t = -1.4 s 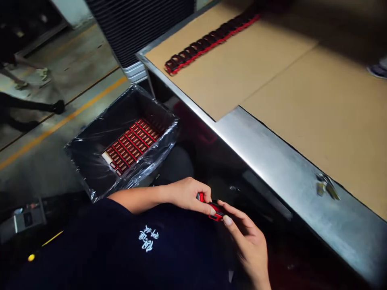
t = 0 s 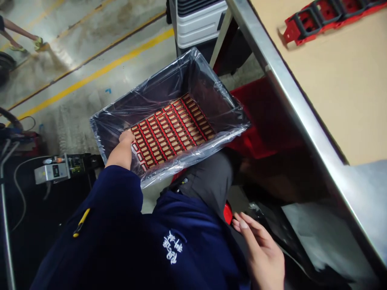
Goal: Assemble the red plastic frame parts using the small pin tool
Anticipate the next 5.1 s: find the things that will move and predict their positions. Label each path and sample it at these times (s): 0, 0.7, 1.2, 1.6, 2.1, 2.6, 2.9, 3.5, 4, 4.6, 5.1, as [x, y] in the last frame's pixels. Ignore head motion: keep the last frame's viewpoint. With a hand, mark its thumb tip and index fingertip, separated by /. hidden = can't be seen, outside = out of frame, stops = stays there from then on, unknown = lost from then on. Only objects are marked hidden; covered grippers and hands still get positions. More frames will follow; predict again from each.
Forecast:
red and black plastic frame: hidden [174, 144] outside outside outside outside outside outside outside outside outside
right hand: [239, 220]/[239, 214] [235, 223]/[231, 213] outside outside outside outside outside outside outside outside outside

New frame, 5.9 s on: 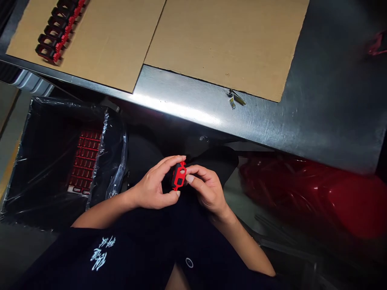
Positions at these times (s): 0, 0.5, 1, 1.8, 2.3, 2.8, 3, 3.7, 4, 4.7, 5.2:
red and black plastic frame: [179, 176] [179, 176] [179, 172] [185, 183] [182, 179] [173, 165] [175, 169] [180, 181] [184, 182] [184, 183] [182, 182]
small metal clipper tool: [235, 98] [235, 98] [235, 98] [235, 98] [235, 98] [235, 98] [236, 98] [199, 193] [202, 198] [199, 194] [194, 192]
left hand: [176, 189]/[186, 157] [176, 188]/[187, 157] [178, 182]/[174, 155] [189, 198]/[174, 161] [180, 194]/[176, 154] [178, 183]/[173, 151] [177, 187]/[175, 155] [183, 199]/[185, 161] [185, 200]/[188, 163] [184, 207]/[188, 163] [181, 207]/[185, 163]
right hand: [185, 175]/[182, 175] [186, 173]/[182, 172] [181, 178]/[182, 172] [191, 178]/[183, 172] [188, 175]/[185, 175] [195, 161]/[185, 157] [231, 105]/[248, 94] [202, 198]/[200, 186] [200, 197]/[196, 190] [190, 199]/[189, 199] [188, 200]/[185, 199]

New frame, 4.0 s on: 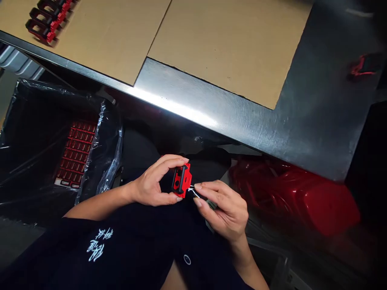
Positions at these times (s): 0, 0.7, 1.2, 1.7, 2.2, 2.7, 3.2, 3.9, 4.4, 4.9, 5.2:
red and black plastic frame: [181, 180] [182, 180] [179, 179] [176, 178] [175, 172] [162, 166] [166, 172] [171, 170] [171, 170] [172, 171] [174, 169]
small metal clipper tool: [198, 196] [196, 192] [192, 190] [186, 189] [185, 183] [221, 114] [223, 110] stops
left hand: [181, 197]/[187, 161] [179, 204]/[187, 160] [176, 204]/[184, 161] [173, 202]/[183, 160] [173, 194]/[178, 154] [166, 191]/[163, 151] [171, 195]/[163, 152] [173, 195]/[172, 152] [174, 192]/[173, 151] stops
right hand: [195, 195]/[193, 188] [186, 196]/[185, 196] [184, 197]/[181, 196] [182, 196]/[180, 197] [185, 188]/[182, 191] [217, 118]/[223, 122] [219, 134]/[217, 135] [171, 185]/[168, 182] [174, 185]/[171, 179] [175, 188]/[177, 180] [176, 184]/[179, 178]

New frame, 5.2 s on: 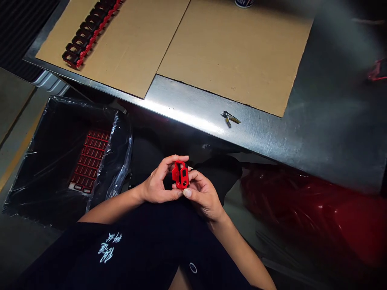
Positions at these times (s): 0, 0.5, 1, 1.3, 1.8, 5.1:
red and black plastic frame: [181, 175] [174, 171] [149, 184] [124, 175] hidden hidden
left hand: [182, 196]/[180, 158] [174, 177]/[176, 159] [146, 193]/[146, 179] [122, 182]/[127, 161] [65, 180]/[61, 184] [186, 94]/[181, 105]
right hand: [183, 190]/[186, 184] [177, 185]/[181, 180] [154, 189]/[155, 177] [138, 176]/[144, 169] [149, 167]/[156, 167] unknown

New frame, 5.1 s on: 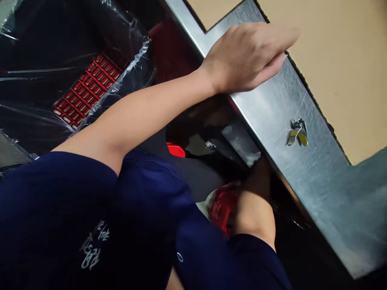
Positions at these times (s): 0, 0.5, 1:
white wrapping sheet: [242, 145] [248, 140] [237, 157]
left hand: [294, 43]/[250, 70] [222, 159]/[219, 157] [212, 158]/[207, 162]

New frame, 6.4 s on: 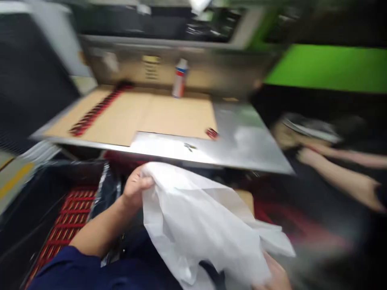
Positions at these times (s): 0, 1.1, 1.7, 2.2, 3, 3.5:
white wrapping sheet: [203, 226] [271, 263] [295, 289] [294, 268] [276, 258] [276, 251]
left hand: [153, 177]/[161, 171] [250, 236]/[246, 233] [251, 249]/[256, 246] [243, 268]/[257, 269] [218, 202]/[219, 203] [218, 227]/[225, 224]
right hand: [239, 246]/[236, 244] [276, 272]/[270, 274] [253, 251]/[248, 254] unknown

